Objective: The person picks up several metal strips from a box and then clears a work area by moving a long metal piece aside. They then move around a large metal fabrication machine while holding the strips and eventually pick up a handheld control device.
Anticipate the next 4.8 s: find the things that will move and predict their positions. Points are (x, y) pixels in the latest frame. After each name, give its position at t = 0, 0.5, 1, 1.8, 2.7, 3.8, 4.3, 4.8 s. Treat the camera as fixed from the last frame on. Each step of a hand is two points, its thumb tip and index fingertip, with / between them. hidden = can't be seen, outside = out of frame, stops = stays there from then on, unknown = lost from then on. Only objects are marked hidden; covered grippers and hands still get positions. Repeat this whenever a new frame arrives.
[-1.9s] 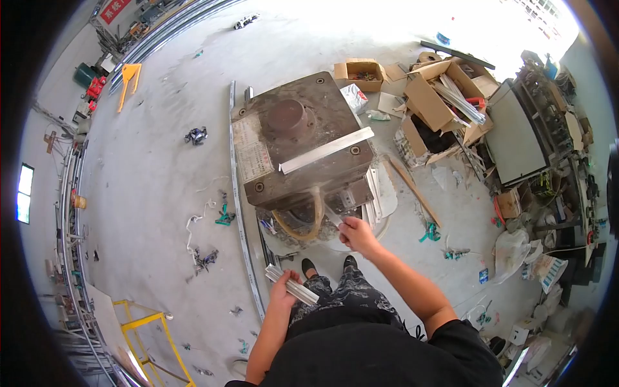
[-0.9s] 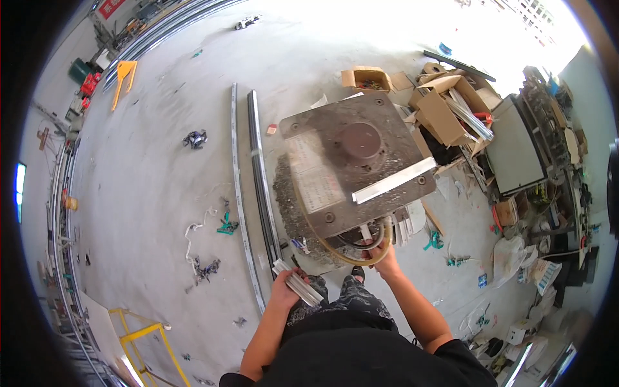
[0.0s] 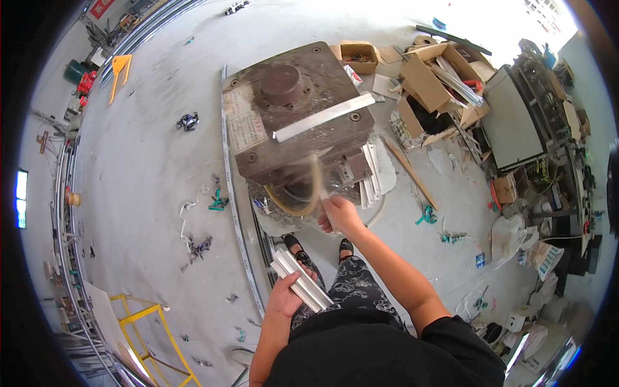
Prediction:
bundle of short aluminum strips: (301, 281) (299, 272) (293, 251) (292, 249) (292, 256) (263, 227) (292, 253) (293, 277)
short aluminum strip: (327, 208) (332, 211) (388, 170) hidden hidden hidden hidden hidden
short aluminum strip: hidden hidden hidden (341, 228) (331, 202) (336, 203) (328, 200) (328, 204)
left hand: (299, 275)/(300, 265) (295, 263)/(300, 259) (292, 244)/(296, 237) (290, 239)/(296, 234) (288, 243)/(292, 240) (259, 215)/(263, 214) (288, 242)/(292, 239) (286, 266)/(290, 264)
right hand: (326, 199)/(325, 210) (330, 211)/(328, 221) (390, 179)/(396, 172) (342, 243)/(339, 248) (338, 210)/(337, 217) (340, 210)/(337, 213) (330, 204)/(334, 204) (328, 197)/(331, 196)

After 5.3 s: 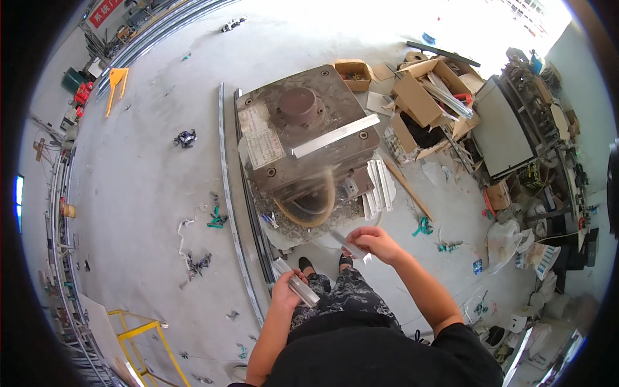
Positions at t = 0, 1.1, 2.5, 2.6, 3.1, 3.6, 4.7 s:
bundle of short aluminum strips: (295, 283) (288, 272) (245, 228) (257, 237) (314, 283) (306, 278) (299, 267)
short aluminum strip: (350, 246) (338, 210) (340, 209) (337, 211) (330, 216) (335, 221) hidden
left hand: (291, 273)/(296, 271) (284, 262)/(287, 260) (238, 218)/(242, 215) (251, 226)/(257, 222) (306, 273)/(312, 269) (296, 266)/(305, 262) (304, 255)/(309, 253)
right hand: (356, 238)/(350, 241) (340, 215)/(337, 219) (338, 211)/(337, 217) (339, 214)/(336, 220) (334, 224)/(337, 227) (338, 227)/(341, 231) (320, 275)/(329, 269)

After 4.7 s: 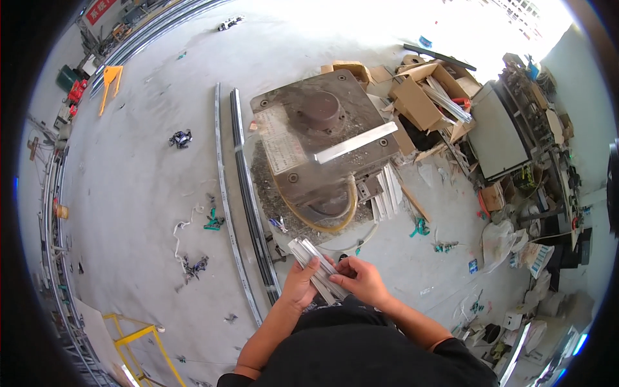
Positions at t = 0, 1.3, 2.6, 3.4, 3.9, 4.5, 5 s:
bundle of short aluminum strips: (311, 272) (319, 275) (273, 255) (315, 294) (302, 285) (293, 283) (297, 282)
short aluminum strip: (323, 260) (341, 221) (343, 216) (345, 228) (358, 248) (346, 213) (346, 212)
left hand: (317, 259)/(321, 257) (311, 259)/(313, 262) (264, 238)/(269, 243) (310, 277)/(312, 282) (302, 268)/(302, 274) (292, 266)/(292, 270) (295, 265)/(294, 270)
right hand: (333, 279)/(340, 272) (343, 228)/(341, 237) (345, 225)/(346, 227) (339, 219)/(343, 220) (364, 247)/(358, 245) (356, 223)/(354, 230) (355, 222)/(357, 229)

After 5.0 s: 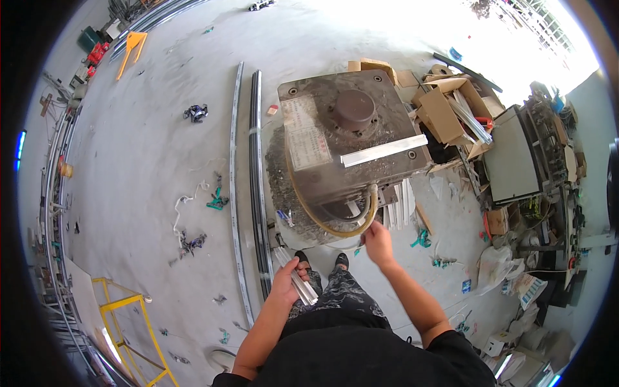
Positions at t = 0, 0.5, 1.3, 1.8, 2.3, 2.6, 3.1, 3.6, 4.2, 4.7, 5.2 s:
bundle of short aluminum strips: (296, 277) (307, 276) (257, 221) (284, 255) (328, 284) (319, 275) (326, 265) (331, 268) (302, 272) (308, 272) (293, 261)
short aluminum strip: (358, 215) (351, 214) (360, 219) (350, 222) (348, 222) (348, 248) (409, 200) hidden hidden hidden hidden
short aluminum strip: hidden hidden hidden hidden hidden hidden hidden (357, 269) (355, 216) (352, 226) (356, 218)
left hand: (297, 259)/(295, 264) (298, 257)/(302, 262) (253, 208)/(258, 206) (282, 245)/(280, 238) (338, 276)/(333, 269) (330, 269)/(325, 263) (335, 258)/(332, 255) (345, 261)/(345, 261) (310, 258)/(312, 257) (315, 259)/(315, 257) (297, 247)/(298, 247)
right hand: (365, 226)/(365, 234) (351, 219)/(349, 226) (360, 222)/(359, 228) (351, 223)/(354, 228) (347, 225)/(352, 231) (349, 254)/(353, 258) (411, 215)/(416, 212) (363, 271)/(353, 282) (365, 230)/(366, 239) (350, 222)/(349, 230) (354, 226)/(352, 232)

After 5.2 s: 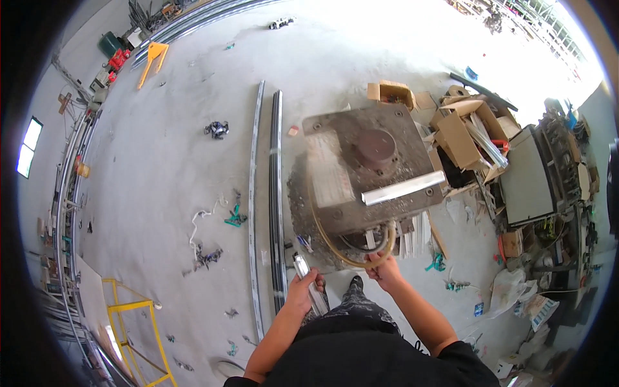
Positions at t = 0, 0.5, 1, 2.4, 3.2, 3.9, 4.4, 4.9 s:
bundle of short aluminum strips: (309, 284) (281, 267) (317, 308) (305, 300) (313, 301) (317, 308) (290, 267) (301, 277)
short aluminum strip: (372, 246) (374, 248) (365, 250) (385, 271) (377, 240) (367, 246) (378, 250) (371, 253)
left hand: (314, 272)/(316, 271) (282, 252)/(285, 253) (317, 293)/(320, 293) (307, 287)/(309, 288) (312, 287)/(315, 289) (311, 293)/(317, 290) (289, 259)/(290, 253) (297, 264)/(302, 257)
right hand: (370, 253)/(368, 259) (372, 254)/(373, 259) (362, 246)/(365, 248) (384, 258)/(377, 261) (386, 252)/(386, 261) (367, 248)/(365, 254) (375, 249)/(378, 260) (370, 249)/(367, 256)

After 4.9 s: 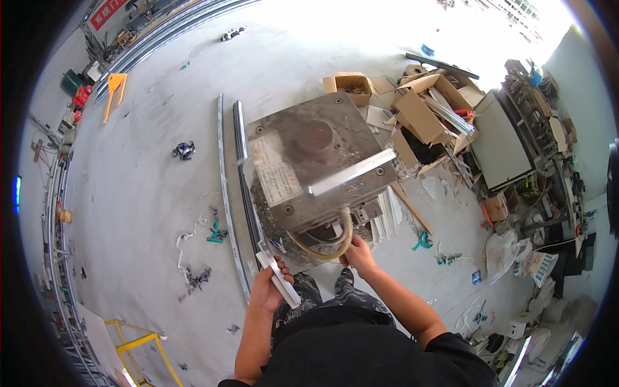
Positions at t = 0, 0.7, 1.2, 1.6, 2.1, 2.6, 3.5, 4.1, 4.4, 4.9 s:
bundle of short aluminum strips: (279, 280) (319, 297) (314, 293) (324, 287) (312, 294) (315, 299) (275, 271) (315, 312) (308, 312) (300, 306)
short aluminum strip: (344, 244) (338, 242) (392, 224) hidden hidden hidden hidden hidden hidden hidden
short aluminum strip: hidden hidden hidden (336, 282) (346, 241) (338, 240) (346, 234) (346, 237) (349, 238) (357, 273)
left hand: (272, 267)/(276, 259) (318, 290)/(318, 285) (315, 286)/(316, 283) (329, 278)/(328, 274) (312, 282)/(312, 282) (313, 288)/(313, 287) (272, 259)/(273, 258) (312, 303)/(312, 301) (304, 302)/(306, 299) (298, 296)/(300, 295)
right hand: (342, 240)/(341, 247) (340, 246)/(345, 248) (397, 227)/(400, 228) (344, 293)/(351, 291) (354, 251)/(356, 259) (342, 245)/(345, 255) (352, 248)/(354, 250) (341, 229)/(345, 229) (345, 229)/(348, 229) (359, 281)/(355, 271)

